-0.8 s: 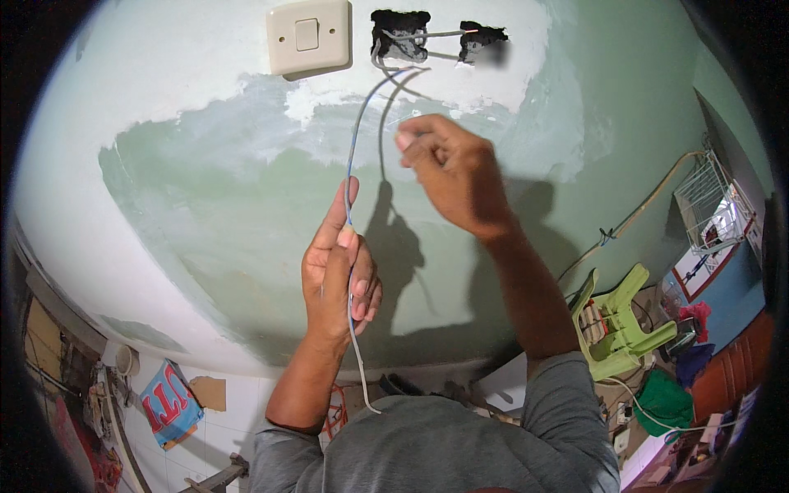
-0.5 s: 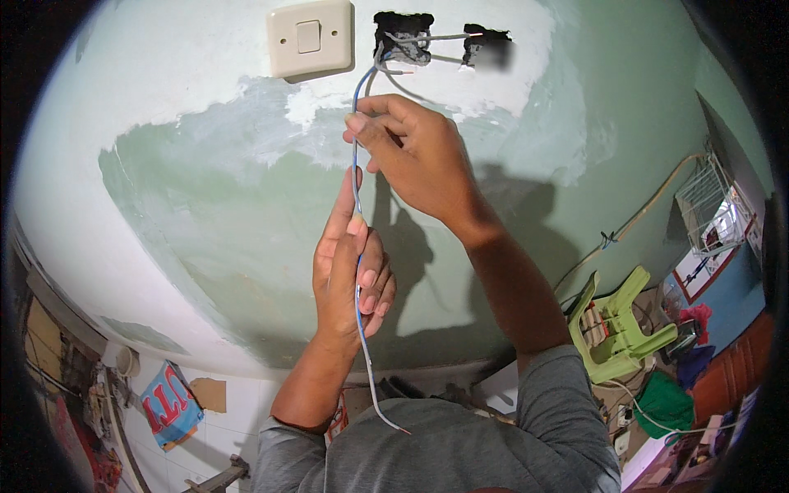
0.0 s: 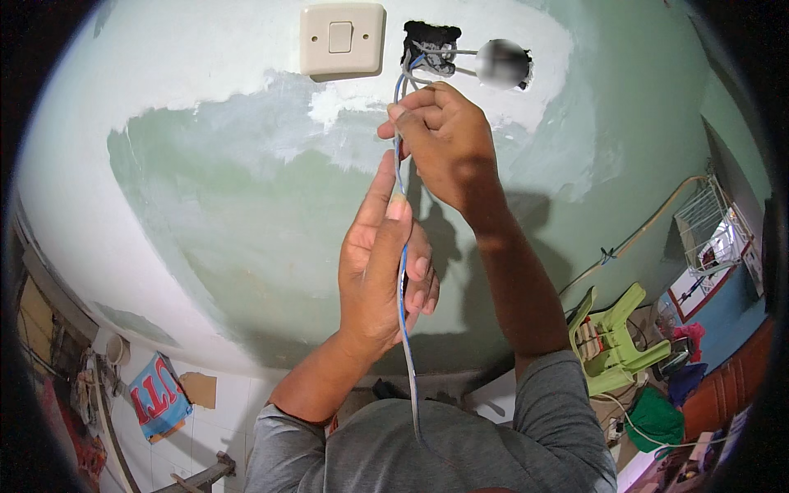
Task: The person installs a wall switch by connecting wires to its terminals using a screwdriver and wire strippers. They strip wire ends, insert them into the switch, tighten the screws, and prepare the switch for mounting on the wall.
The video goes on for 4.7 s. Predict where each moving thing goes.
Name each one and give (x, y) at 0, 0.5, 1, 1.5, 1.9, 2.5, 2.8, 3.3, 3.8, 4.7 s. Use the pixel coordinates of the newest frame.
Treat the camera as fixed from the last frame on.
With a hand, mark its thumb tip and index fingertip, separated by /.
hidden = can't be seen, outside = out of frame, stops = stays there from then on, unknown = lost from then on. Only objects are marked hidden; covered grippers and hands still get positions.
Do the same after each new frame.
long blue wire with grey paint marks: (402, 210) (417, 212) (393, 203) (355, 184) (354, 188) (340, 182) (370, 202) (319, 176) (300, 138) (306, 111)
left hand: (394, 201)/(395, 162) (400, 183)/(409, 149) (406, 206)/(395, 134) (386, 167)/(388, 139) (384, 164)/(391, 144) (356, 163)/(376, 140) (380, 184)/(388, 157) (353, 144)/(372, 127) (333, 119)/(348, 109) (348, 93)/(367, 87)
right hand: (398, 114)/(403, 112) (408, 107)/(405, 107) (401, 97)/(394, 103) (408, 89)/(404, 93) (412, 80)/(415, 80) (436, 79)/(430, 60) (452, 66)/(451, 68) (473, 75)/(458, 63) (515, 79)/(502, 65) (510, 71)/(496, 59)

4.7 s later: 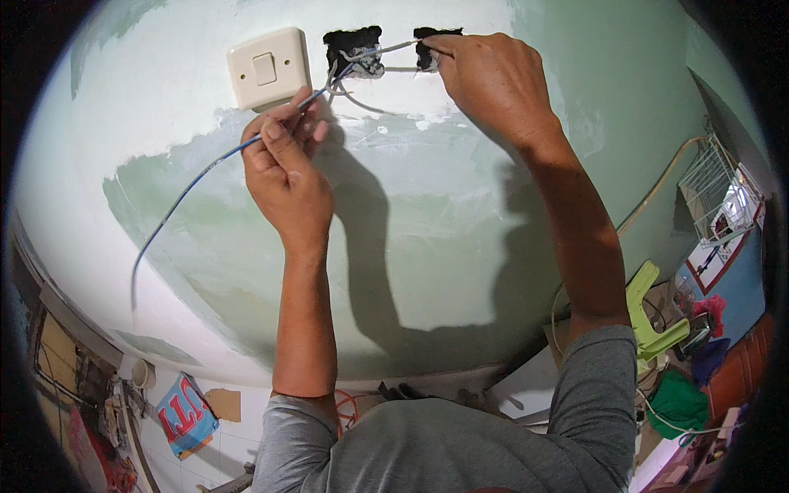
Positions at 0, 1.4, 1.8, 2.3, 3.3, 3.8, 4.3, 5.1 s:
long blue wire with grey paint marks: (244, 145) (260, 150) (338, 177) (337, 140) (355, 95) (352, 108) (443, 53) (490, 82)
left hand: (275, 121)/(299, 108) (278, 135)/(300, 106) (335, 180)/(344, 132) (329, 148)/(336, 130) (344, 103)/(359, 102) (337, 164)/(370, 164) (341, 93)/(371, 91) (364, 92)/(395, 95)
right hand: (449, 56)/(436, 47) (447, 49)/(451, 52) (446, 49)/(451, 51) (444, 50)/(456, 56) (479, 72)/(488, 77) (470, 58)/(485, 76) (529, 104)/(532, 131) (589, 152)/(588, 178)

